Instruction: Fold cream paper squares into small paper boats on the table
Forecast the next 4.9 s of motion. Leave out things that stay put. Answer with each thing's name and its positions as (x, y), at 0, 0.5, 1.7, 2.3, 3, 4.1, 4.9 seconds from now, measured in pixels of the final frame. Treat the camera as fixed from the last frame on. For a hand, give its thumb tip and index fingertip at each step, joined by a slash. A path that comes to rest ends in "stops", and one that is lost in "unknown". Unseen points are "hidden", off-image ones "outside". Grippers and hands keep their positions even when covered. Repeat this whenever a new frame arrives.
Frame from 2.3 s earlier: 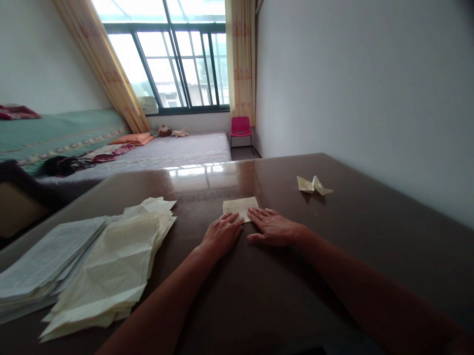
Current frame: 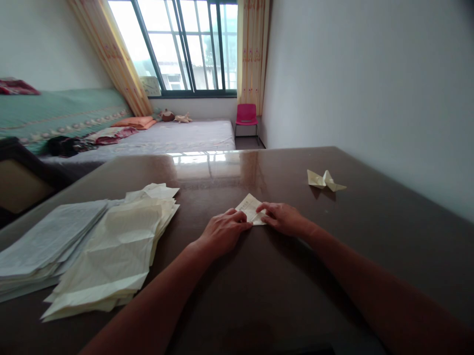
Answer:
cream paper square being folded: (250, 211) (249, 208) (258, 221) (261, 221) (259, 223) (255, 220) (251, 222)
left hand: (244, 229)/(254, 227) (246, 228)/(252, 223) (256, 237)/(259, 238) (254, 225)/(255, 217) (255, 241)/(253, 242) (253, 237)/(253, 235) (260, 255)/(263, 238)
right hand: (264, 218)/(259, 212) (259, 225)/(256, 222) (271, 232)/(261, 232) (273, 233)/(262, 233) (272, 234)/(263, 242) (261, 229)/(257, 232) (263, 226)/(256, 227)

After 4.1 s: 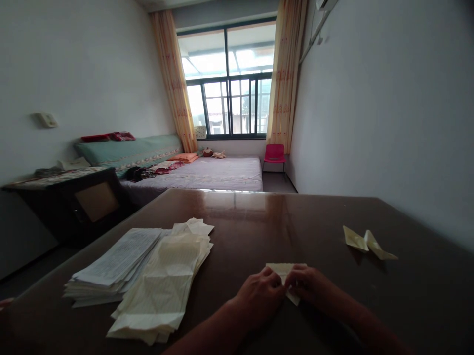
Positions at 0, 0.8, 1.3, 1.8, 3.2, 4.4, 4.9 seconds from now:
left hand: (285, 297)/(284, 295) (293, 324)/(296, 302) (295, 316)/(295, 306) (284, 287)/(284, 281) (280, 304)/(280, 283) (271, 280)/(269, 288) (267, 275)/(267, 275)
right hand: (294, 289)/(288, 292) (296, 286)/(288, 285) (293, 279)/(290, 266) (286, 270)/(287, 269) (296, 298)/(285, 282) (290, 278)/(288, 279) (290, 275)/(290, 274)

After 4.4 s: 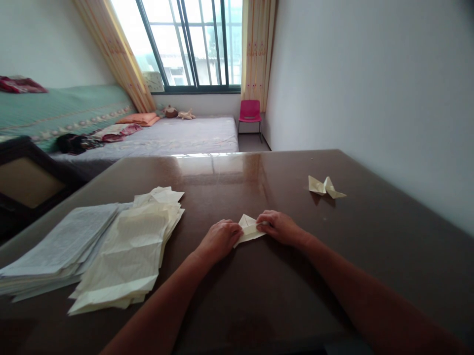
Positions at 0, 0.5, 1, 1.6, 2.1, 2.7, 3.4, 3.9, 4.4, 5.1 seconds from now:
cream paper square being folded: (249, 230) (249, 229) (250, 229) (253, 229) (251, 229) (247, 229) (251, 221) (251, 220) (250, 219) (256, 219)
left hand: (242, 232)/(240, 239) (239, 228)/(240, 228) (244, 239)/(251, 234) (235, 243)/(244, 241) (242, 232)/(242, 233) (245, 221)/(245, 219) (242, 228)/(247, 229) (238, 220)/(242, 216) (236, 222)/(248, 216) (248, 230)/(259, 227)
right hand: (259, 227)/(258, 228) (260, 225)/(260, 224) (257, 226)/(255, 227) (266, 224)/(263, 227) (260, 226)/(264, 224) (252, 220)/(254, 206) (263, 224)/(256, 222) (264, 220)/(261, 220) (265, 221)/(262, 217) (268, 217)/(267, 216)

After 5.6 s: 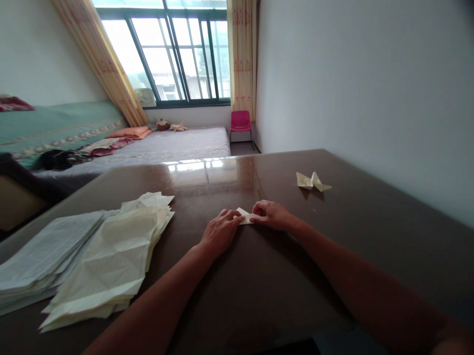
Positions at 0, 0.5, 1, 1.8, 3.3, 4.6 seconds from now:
right hand: (252, 220)/(256, 217) (252, 221)/(253, 219) (260, 214)/(259, 216) (256, 227)/(254, 227) (250, 226)/(253, 224) (253, 213)/(251, 214)

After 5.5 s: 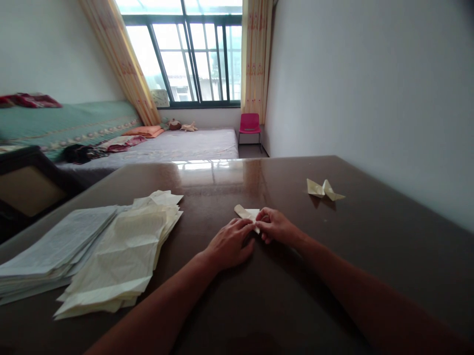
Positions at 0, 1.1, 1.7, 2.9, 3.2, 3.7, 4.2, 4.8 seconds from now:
cream paper square being folded: (250, 216) (254, 236) (256, 235) stops
left hand: (253, 240)/(259, 229) (241, 234)/(240, 238) (250, 233)/(251, 229) (253, 233)/(253, 235) (251, 233)/(254, 233) (251, 236)/(261, 225) (255, 236)/(262, 226) (255, 236)/(261, 229)
right hand: (253, 226)/(256, 224) (267, 230)/(264, 231) (267, 232)/(267, 227) (263, 230)/(263, 224) (261, 229)/(262, 225) (265, 229)/(264, 227) (267, 225)/(265, 225) (265, 229)/(265, 230)

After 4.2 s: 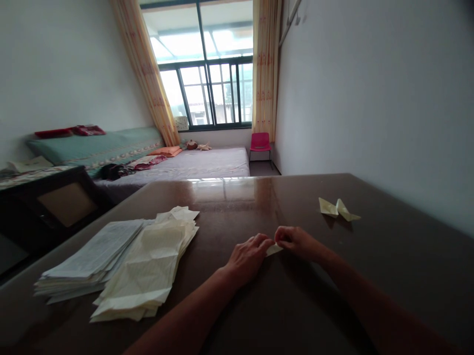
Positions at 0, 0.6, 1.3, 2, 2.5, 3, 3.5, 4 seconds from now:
right hand: (280, 243)/(278, 243) (278, 247)/(279, 249) (276, 245)/(276, 246) (278, 245)/(278, 247) (288, 257)/(278, 255) (287, 255)/(280, 254) (290, 255)/(285, 257) (284, 255)/(276, 251)

